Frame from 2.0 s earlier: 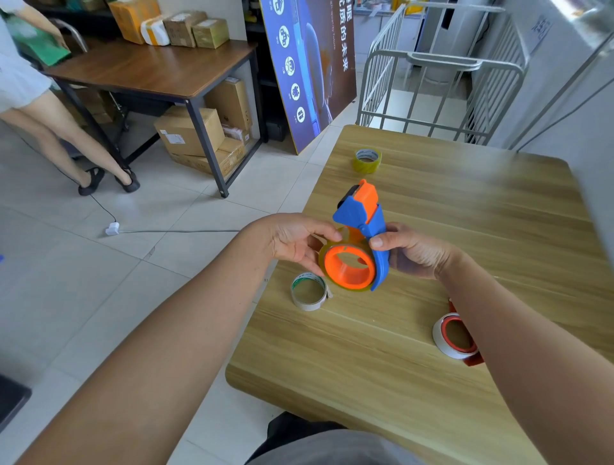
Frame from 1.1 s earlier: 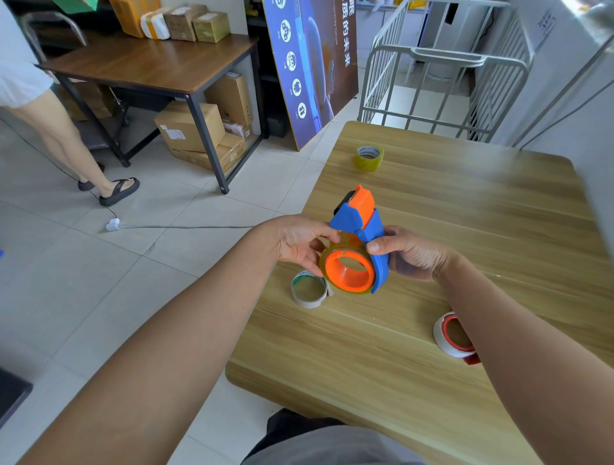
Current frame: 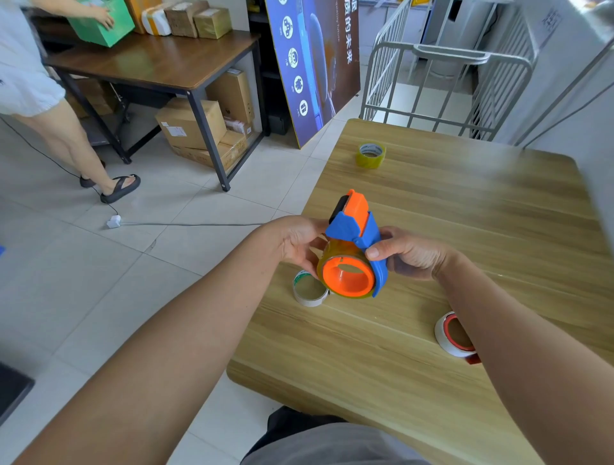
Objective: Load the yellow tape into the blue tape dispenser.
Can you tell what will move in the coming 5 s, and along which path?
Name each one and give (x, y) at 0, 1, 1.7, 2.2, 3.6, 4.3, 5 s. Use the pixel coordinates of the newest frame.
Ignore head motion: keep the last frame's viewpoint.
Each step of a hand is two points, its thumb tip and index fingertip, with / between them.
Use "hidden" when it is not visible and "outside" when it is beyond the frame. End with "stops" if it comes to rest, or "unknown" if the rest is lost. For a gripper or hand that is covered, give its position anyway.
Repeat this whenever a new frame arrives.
blue and orange tape dispenser: (359, 242) (342, 242) (329, 253) (340, 238) (354, 231) (350, 234) (347, 238)
yellow tape roll: (346, 269) (327, 212) (336, 213) (346, 203) (363, 194) (358, 198) (354, 203)
left hand: (352, 236)/(348, 245) (333, 187)/(340, 180) (343, 207)/(343, 186) (343, 211)/(352, 208) (345, 198)/(345, 189) (336, 198)/(340, 201) (328, 206)/(334, 208)
right hand: (368, 259)/(337, 248) (336, 248)/(343, 243) (328, 232)/(325, 234) (338, 230)/(328, 220) (365, 190)/(351, 199) (358, 192)/(347, 199) (352, 195)/(348, 213)

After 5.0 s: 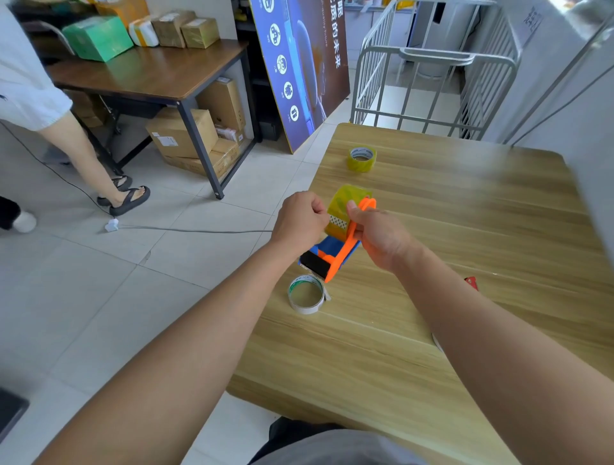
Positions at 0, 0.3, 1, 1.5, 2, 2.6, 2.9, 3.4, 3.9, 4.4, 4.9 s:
yellow tape roll: (344, 210) (345, 207) (358, 202) (357, 203) (356, 204) (353, 202) (349, 200) (335, 209) (333, 213) (332, 215) (329, 217)
left hand: (319, 214)/(325, 216) (328, 208)/(326, 208) (334, 212)/(334, 223) (331, 211)/(331, 220) (331, 212)/(326, 227) (317, 204)/(320, 218) (319, 202)/(317, 207) (316, 209)/(317, 206) (316, 214)/(313, 213) (311, 216)/(313, 217) (308, 220)/(311, 222)
right hand: (342, 202)/(340, 220) (343, 194)/(341, 213) (343, 200)/(339, 216) (343, 202)/(336, 216) (339, 202)/(331, 217) (337, 198)/(325, 215) (333, 198)/(322, 215) (331, 203)/(331, 209) (329, 206)/(331, 210) (325, 209)/(332, 218) (323, 212)/(330, 222)

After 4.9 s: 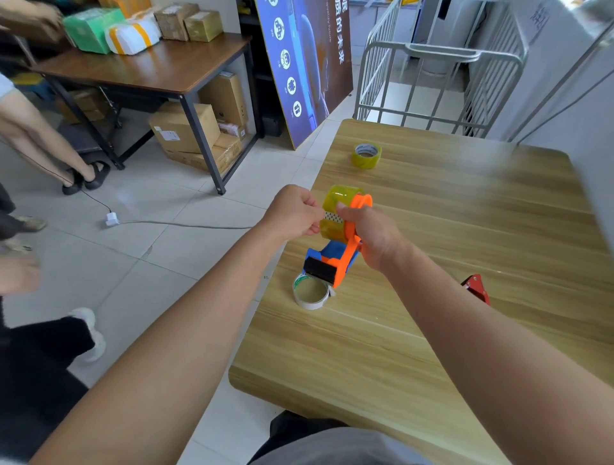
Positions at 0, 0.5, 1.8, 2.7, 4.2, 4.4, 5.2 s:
blue and orange tape dispenser: (341, 249) (343, 244) (370, 260) (388, 278) (393, 288) (392, 287) (369, 281)
yellow tape roll: (338, 212) (343, 208) (350, 234) (355, 271) (358, 280) (358, 281) (348, 258)
left hand: (316, 215)/(320, 217) (325, 207)/(326, 207) (332, 214)/(338, 206) (343, 250)/(338, 253) (345, 261)/(351, 254) (345, 261)/(349, 257) (329, 239)/(333, 237)
right hand: (331, 206)/(337, 217) (337, 199)/(340, 212) (346, 211)/(344, 220) (351, 239)/(352, 260) (348, 246)/(349, 269) (347, 248)/(350, 272) (345, 235)/(335, 249)

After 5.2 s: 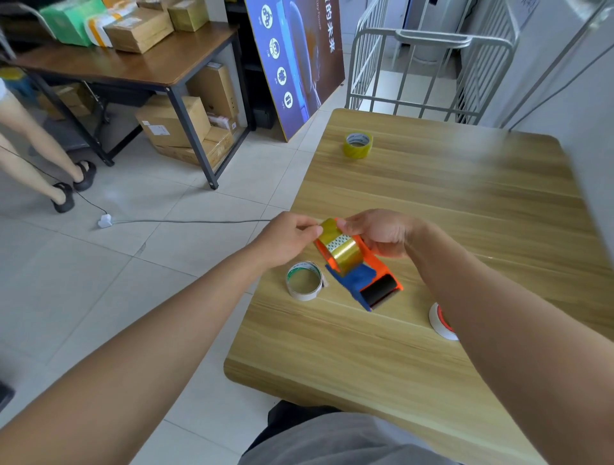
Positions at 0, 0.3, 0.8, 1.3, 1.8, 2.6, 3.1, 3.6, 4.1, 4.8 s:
blue and orange tape dispenser: (360, 269) (342, 264) (333, 254) (327, 248) (329, 255) (322, 249) (321, 247) (316, 252) (324, 258) (339, 259)
yellow tape roll: (339, 247) (328, 236) (314, 219) (318, 215) (323, 223) (323, 202) (324, 209) (322, 219) (329, 225) (325, 234)
left hand: (319, 229)/(323, 227) (315, 228)/(317, 210) (312, 205)/(314, 212) (315, 216)/(321, 215) (320, 228)/(334, 222) (333, 208)/(321, 191) (315, 217)/(317, 191) (325, 220)/(326, 194) (336, 229)/(330, 199) (334, 216)/(326, 205)
right hand: (335, 225)/(325, 239) (328, 233)/(319, 228) (317, 232)/(312, 218) (325, 208)/(316, 210) (330, 208)/(325, 216) (334, 192)/(316, 201) (334, 193)/(315, 203) (335, 198)/(313, 207) (345, 200)/(316, 211) (324, 195)/(306, 215)

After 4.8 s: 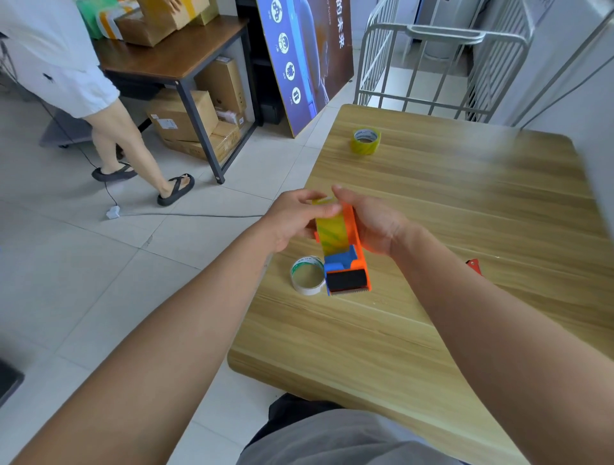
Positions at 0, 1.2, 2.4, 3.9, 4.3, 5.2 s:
blue and orange tape dispenser: (344, 253) (361, 270) (370, 270) (370, 275) (372, 273) (373, 281)
yellow tape roll: (331, 228) (328, 252) (334, 255) (342, 253) (340, 257) (342, 264)
left hand: (340, 210)/(333, 199) (326, 237)/(322, 227) (329, 235)/(324, 231) (346, 261)/(344, 234) (324, 255)/(334, 247) (320, 260)/(331, 255)
right hand: (331, 189)/(312, 209) (336, 263)/(314, 247) (342, 265)/(321, 252) (325, 225)/(323, 246) (346, 271)/(319, 253) (360, 270)/(324, 263)

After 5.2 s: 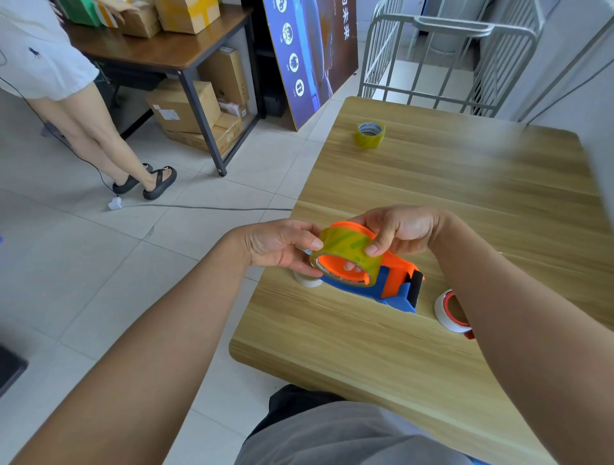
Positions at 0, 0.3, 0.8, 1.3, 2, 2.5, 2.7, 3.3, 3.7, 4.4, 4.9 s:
blue and orange tape dispenser: (376, 271) (377, 265) (378, 266) (378, 267) (380, 261) (380, 260) (378, 260) (377, 261) (378, 265) (374, 263) (370, 246)
yellow tape roll: (345, 255) (348, 249) (353, 249) (352, 251) (353, 246) (354, 244) (354, 245) (352, 246) (351, 250) (354, 242) (342, 231)
left hand: (323, 251)/(334, 246) (333, 245)/(337, 246) (332, 243)/(341, 242) (335, 247)/(340, 246) (310, 239)/(313, 245) (322, 223)/(320, 224) (330, 235)/(324, 234) (315, 222)/(319, 227) (330, 233)/(325, 235) (304, 198)/(303, 206) (314, 205)/(308, 230)
right hand: (364, 260)/(328, 254) (352, 241)/(327, 243) (361, 239)/(333, 243) (360, 240)/(333, 243) (345, 246)/(337, 240) (352, 243)/(336, 241) (351, 246)/(334, 242) (351, 240)/(335, 243) (354, 242)/(335, 245) (366, 240)/(337, 237) (342, 242)/(334, 226)

